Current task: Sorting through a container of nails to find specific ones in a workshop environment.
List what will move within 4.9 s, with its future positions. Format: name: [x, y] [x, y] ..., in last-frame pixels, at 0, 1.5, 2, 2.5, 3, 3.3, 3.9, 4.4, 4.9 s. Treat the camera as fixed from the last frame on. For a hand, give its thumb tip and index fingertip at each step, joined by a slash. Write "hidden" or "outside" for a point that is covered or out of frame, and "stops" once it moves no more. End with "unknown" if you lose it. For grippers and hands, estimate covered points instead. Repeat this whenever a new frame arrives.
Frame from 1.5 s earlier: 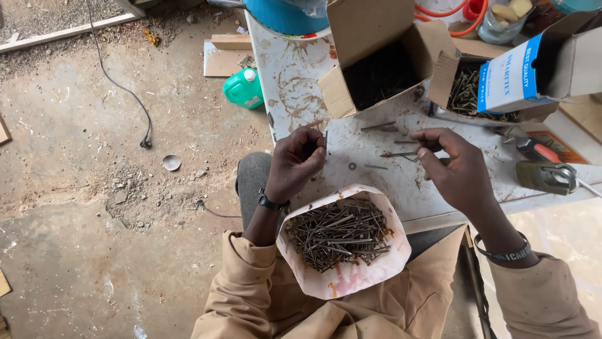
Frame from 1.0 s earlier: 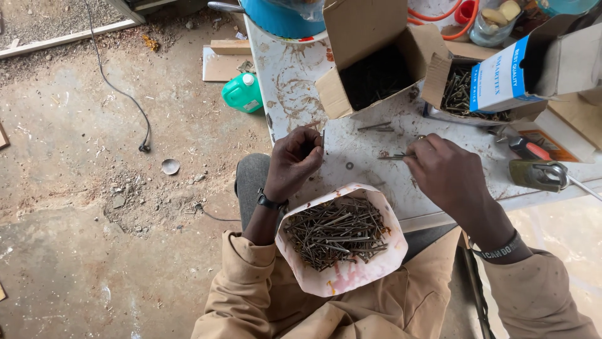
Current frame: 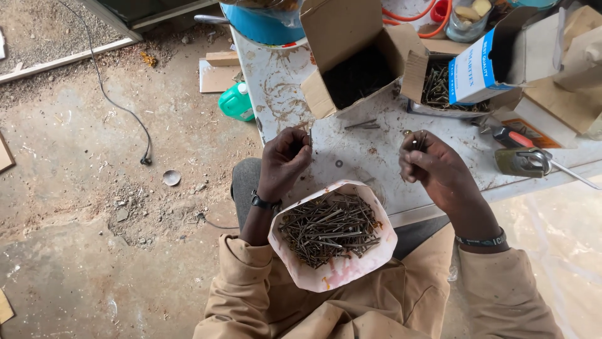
white plastic tub of nails: [332, 235] [332, 235] [332, 235] [332, 235] [332, 235] [332, 235] [332, 235] [332, 235] [348, 224]
bunch of long steel nails: [413, 146] [465, 146] hidden hidden hidden hidden hidden hidden hidden
pair of long steel nails: [362, 124] [478, 139] hidden hidden hidden hidden hidden hidden hidden
left hand: [308, 144]/[309, 147] [308, 146]/[308, 147] [308, 143]/[309, 145] [310, 142]/[311, 146] [311, 143]/[310, 146] [310, 142]/[310, 144] [312, 148]/[311, 147] [322, 243]/[313, 243] [303, 267]/[269, 230]
right hand: [410, 157]/[403, 146] [461, 159]/[457, 141] [389, 149]/[398, 140] [416, 155]/[417, 155] [374, 182]/[372, 175] [409, 182]/[402, 174] [330, 241]/[330, 235] [328, 297]/[343, 272] [331, 280]/[340, 272]

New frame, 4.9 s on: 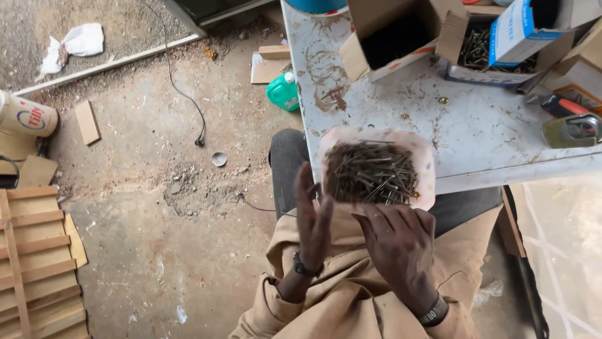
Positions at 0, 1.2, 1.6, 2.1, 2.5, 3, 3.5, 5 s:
white plastic tub of nails: [376, 171] [390, 165] [376, 159] [384, 162] [375, 158] [380, 160] [381, 157] [371, 157]
left hand: [328, 197]/[301, 165] [332, 171]/[328, 139] [333, 167]/[327, 139] [335, 168]/[331, 138] [332, 165]/[328, 138] [334, 167]/[331, 139] [330, 166]/[328, 135] [327, 167]/[324, 136]
right hand: [353, 211]/[363, 208] [368, 184]/[363, 140] [397, 191]/[387, 183] [360, 176]/[358, 135] [381, 188]/[379, 178] [374, 181]/[373, 163] [367, 186]/[357, 176] [367, 183]/[388, 185]

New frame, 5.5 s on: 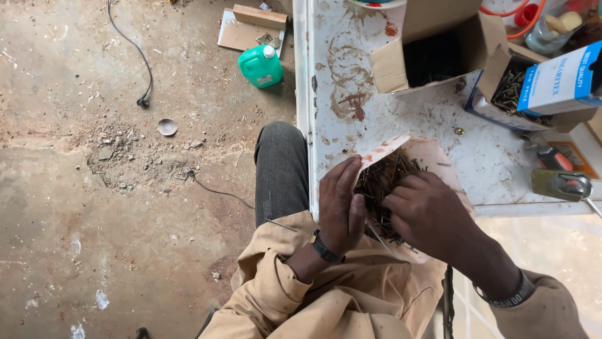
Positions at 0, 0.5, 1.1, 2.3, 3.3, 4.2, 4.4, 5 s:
white plastic tub of nails: [409, 193] [414, 193] [409, 202] [422, 205] [417, 206] [411, 204] [418, 209] [411, 209]
left hand: [356, 197]/[358, 161] [357, 188]/[359, 156] [357, 192]/[361, 160] [359, 199]/[362, 168] [360, 199]/[363, 168] [362, 199]/[360, 170] [361, 202]/[360, 174] [358, 202]/[359, 175]
right hand: [392, 210]/[396, 213] [385, 206]/[393, 207] [403, 180]/[398, 175] [375, 206]/[380, 177] [399, 180]/[393, 171] [404, 206]/[407, 193] [385, 189]/[382, 177] [383, 175]/[387, 170]

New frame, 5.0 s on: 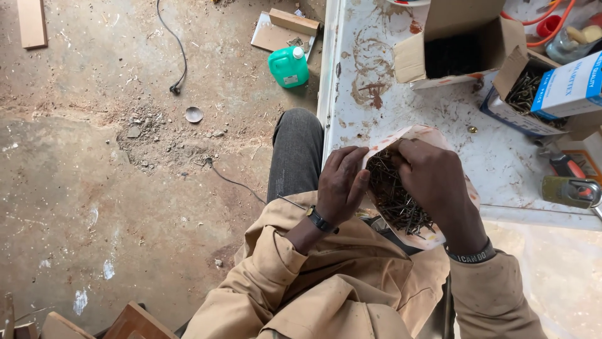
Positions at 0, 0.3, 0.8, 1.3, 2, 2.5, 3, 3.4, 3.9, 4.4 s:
white plastic tub of nails: [414, 186] [419, 188] [417, 192] [417, 193] [421, 194] [421, 194] [422, 191] [435, 181] stops
left hand: [364, 171]/[368, 148] [366, 172]/[369, 148] [363, 173]/[370, 152] [361, 176]/[370, 155] [386, 217]/[367, 194] [381, 219]/[363, 179] [392, 131]/[412, 129] [377, 143]/[398, 132] stops
right hand: [391, 156]/[396, 152] [386, 159]/[390, 154] [451, 159]/[441, 149] [401, 155]/[398, 153] [394, 158]/[405, 160] [416, 157]/[409, 162] [397, 156]/[395, 148] [385, 162]/[389, 161] [399, 147]/[391, 151] [453, 154]/[435, 164]

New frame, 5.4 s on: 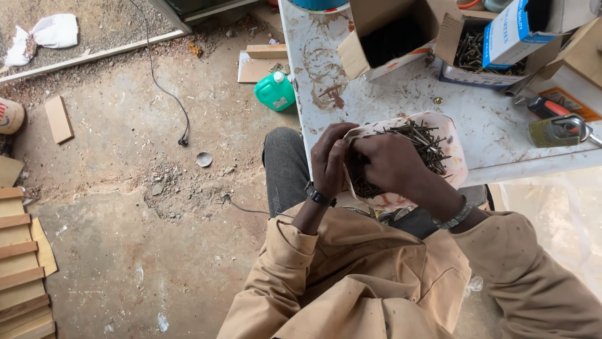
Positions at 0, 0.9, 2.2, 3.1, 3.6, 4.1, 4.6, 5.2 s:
left hand: [336, 139]/[355, 125] [336, 138]/[355, 123] [378, 217]/[338, 138] [379, 201]/[337, 137] [378, 202]/[338, 137] [376, 201]/[337, 138] [372, 194]/[339, 141] [367, 202]/[336, 141]
right hand: [365, 162]/[357, 155] [358, 160]/[357, 157] [378, 178]/[373, 177] [373, 166]/[376, 158] [362, 184]/[365, 188] [357, 177]/[364, 176] [417, 121]/[415, 119] [368, 175]/[372, 178]

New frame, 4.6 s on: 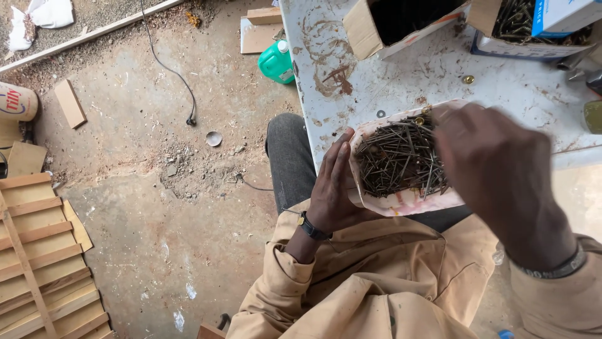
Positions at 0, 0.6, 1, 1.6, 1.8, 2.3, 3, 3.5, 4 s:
left hand: [386, 203]/[346, 147] [381, 214]/[343, 147] [383, 215]/[342, 149] [387, 214]/[341, 146] [389, 212]/[340, 145] [390, 210]/[339, 145] [390, 211]/[340, 144] [390, 208]/[340, 144] [382, 214]/[344, 146]
right hand: [443, 118]/[441, 115] [382, 178]/[386, 182] [375, 178]/[370, 170] [377, 156]/[386, 153] [399, 150]/[403, 148] [381, 155]/[385, 152] [374, 161]/[367, 165] [375, 172]/[366, 163] [396, 159]/[397, 149]

